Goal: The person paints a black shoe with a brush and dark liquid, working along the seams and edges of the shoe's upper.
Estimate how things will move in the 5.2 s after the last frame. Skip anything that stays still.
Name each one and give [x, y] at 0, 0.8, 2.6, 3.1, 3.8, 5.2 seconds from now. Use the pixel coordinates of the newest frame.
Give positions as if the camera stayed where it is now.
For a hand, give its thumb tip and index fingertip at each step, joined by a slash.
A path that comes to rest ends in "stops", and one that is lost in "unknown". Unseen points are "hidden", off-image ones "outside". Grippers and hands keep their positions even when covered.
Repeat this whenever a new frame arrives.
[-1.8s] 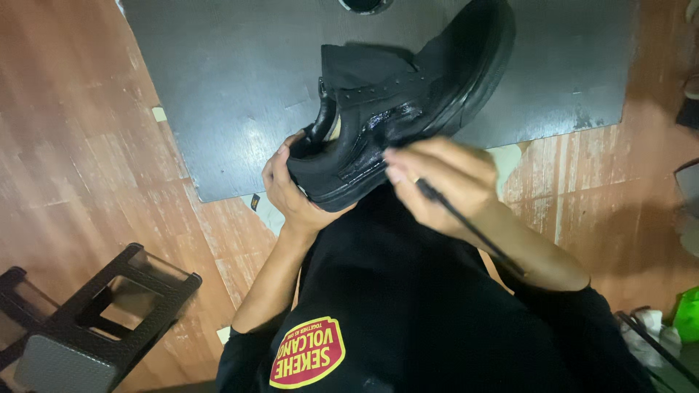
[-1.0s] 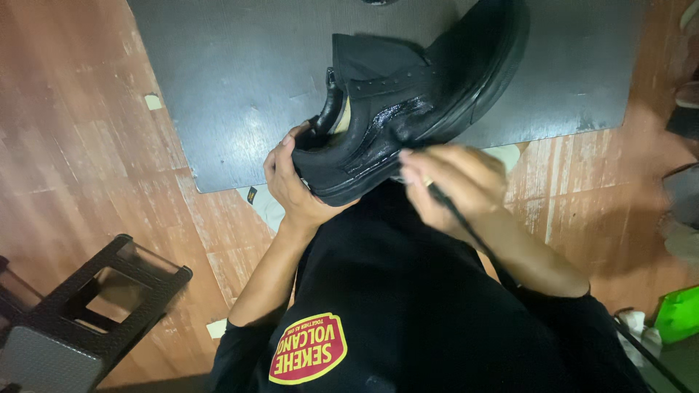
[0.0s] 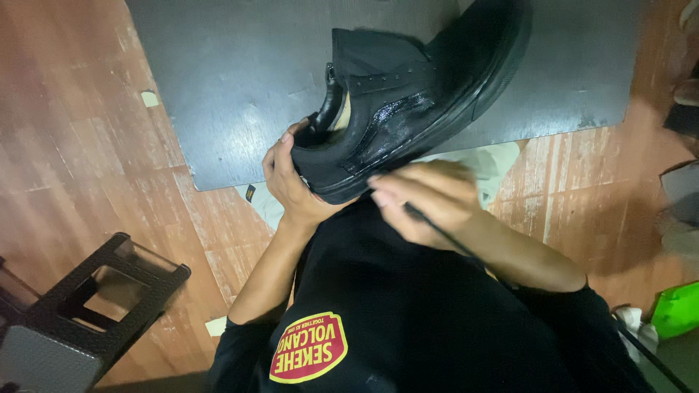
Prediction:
black canvas shoe: [406, 99] [411, 99] [379, 125] [389, 117] [392, 117] [394, 110]
long black paintbrush: [431, 224] [496, 176] hidden [469, 200] [490, 203] [539, 179]
left hand: [370, 183]/[288, 133] [371, 186]/[287, 133] [339, 201]/[261, 146] [353, 197]/[277, 185] [359, 198]/[278, 187] [359, 194]/[272, 179]
right hand: [381, 192]/[373, 186] [445, 125]/[434, 118] unknown

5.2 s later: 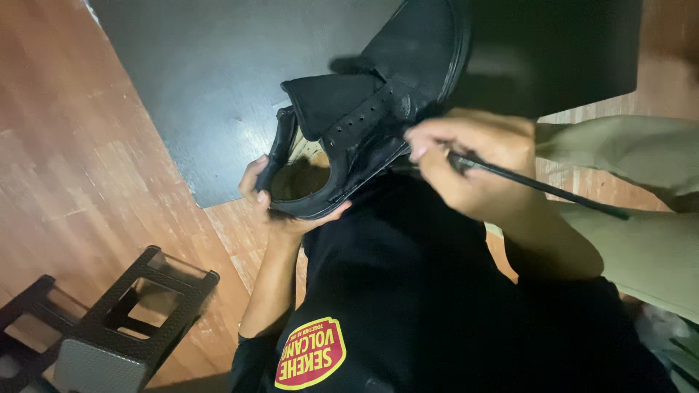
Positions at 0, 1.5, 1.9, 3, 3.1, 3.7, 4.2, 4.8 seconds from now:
long black paintbrush: [508, 175] [536, 123] [532, 113] [563, 48] [566, 42] [533, 112] [533, 113] [522, 134]
left hand: [348, 197]/[250, 196] [348, 202]/[265, 194] [346, 202]/[264, 192] [342, 198]/[261, 195] [343, 199]/[262, 196] [347, 199]/[267, 194] stops
right hand: [412, 135]/[405, 140] [434, 101]/[435, 126] [430, 98]/[434, 118] unknown

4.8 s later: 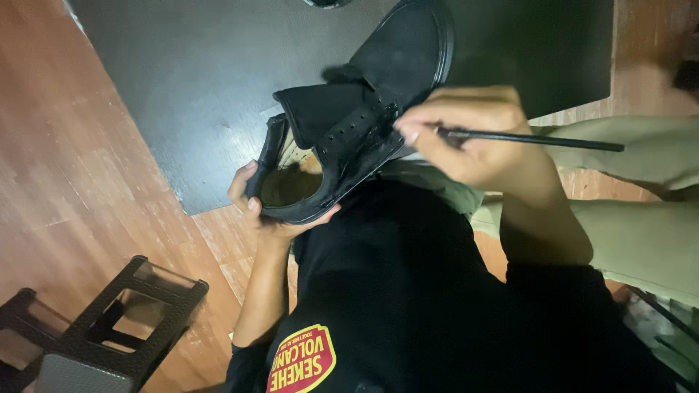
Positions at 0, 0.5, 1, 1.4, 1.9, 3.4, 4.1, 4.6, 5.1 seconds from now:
long black paintbrush: [502, 136] [522, 134] [504, 147] [509, 138] [500, 150] hidden [485, 156] [472, 160] [475, 167]
left hand: [336, 205]/[254, 202] [336, 205]/[255, 199] [337, 202]/[257, 200] [338, 203]/[257, 198] [339, 203]/[256, 199] [330, 200]/[246, 203] [335, 198]/[262, 208] [336, 198]/[266, 210] [337, 197]/[268, 211]
right hand: [403, 132]/[400, 134] [433, 113]/[425, 116] [416, 131]/[413, 137] [413, 127]/[408, 130] [430, 120]/[418, 132] unknown

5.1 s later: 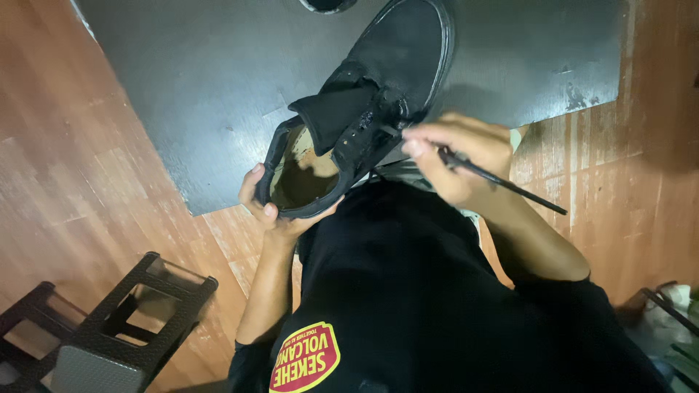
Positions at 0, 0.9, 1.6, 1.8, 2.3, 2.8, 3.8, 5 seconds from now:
long black paintbrush: [475, 169] [494, 149] [507, 133] [508, 137] [505, 155] [509, 129] outside [466, 169]
right hand: [412, 139]/[404, 135] [425, 121]/[414, 120] [425, 109]/[422, 111] [427, 110]/[424, 121] [425, 140]/[417, 144] [432, 99]/[428, 98] outside [403, 151]/[394, 150]

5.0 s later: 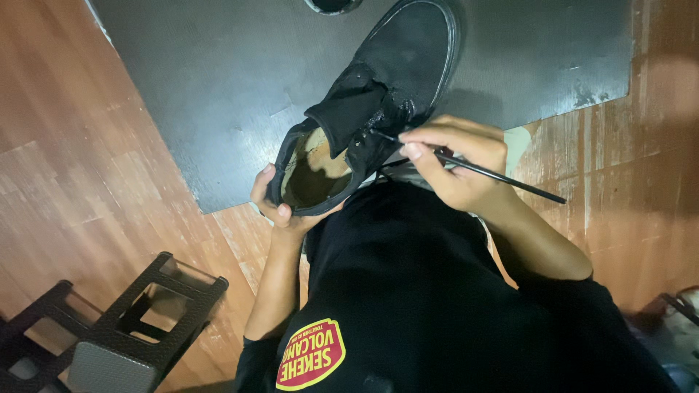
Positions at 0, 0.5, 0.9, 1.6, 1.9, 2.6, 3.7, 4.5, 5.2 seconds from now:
long black paintbrush: [467, 165] [474, 178] [480, 179] [469, 177] [465, 181] [464, 182] [476, 169] [480, 146] [498, 143]
right hand: [404, 147]/[396, 147] [407, 155]/[400, 157] [415, 158]/[407, 160] [405, 156]/[397, 156] [400, 160]/[390, 161] [398, 161]/[390, 167] [407, 149]/[396, 156] [394, 140]/[392, 151] [421, 132]/[413, 138]

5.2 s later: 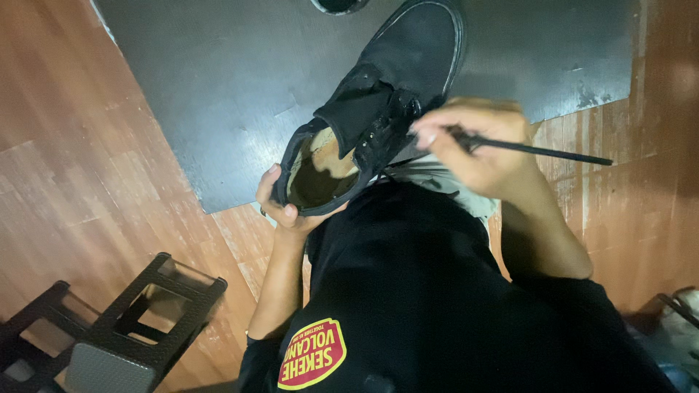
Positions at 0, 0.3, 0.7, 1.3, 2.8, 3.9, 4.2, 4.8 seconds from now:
black canvas shoe: [376, 107] [375, 109] [373, 109] [370, 109] [357, 101] [327, 140] [347, 127] [415, 89]
long black paintbrush: [500, 144] [507, 150] [514, 133] [502, 165] [403, 228] outside outside [465, 221]
left hand: [350, 198]/[293, 213] [352, 200]/[290, 214] [353, 197]/[289, 211] [352, 193]/[283, 206] [344, 185]/[248, 176] [313, 218]/[222, 200] [341, 209]/[255, 188] [391, 174]/[315, 136]
right hand: [424, 133]/[416, 139] [431, 123]/[424, 127] [446, 112]/[435, 114] [435, 137]/[426, 142] [360, 198]/[352, 196] outside outside [412, 185]/[409, 183]

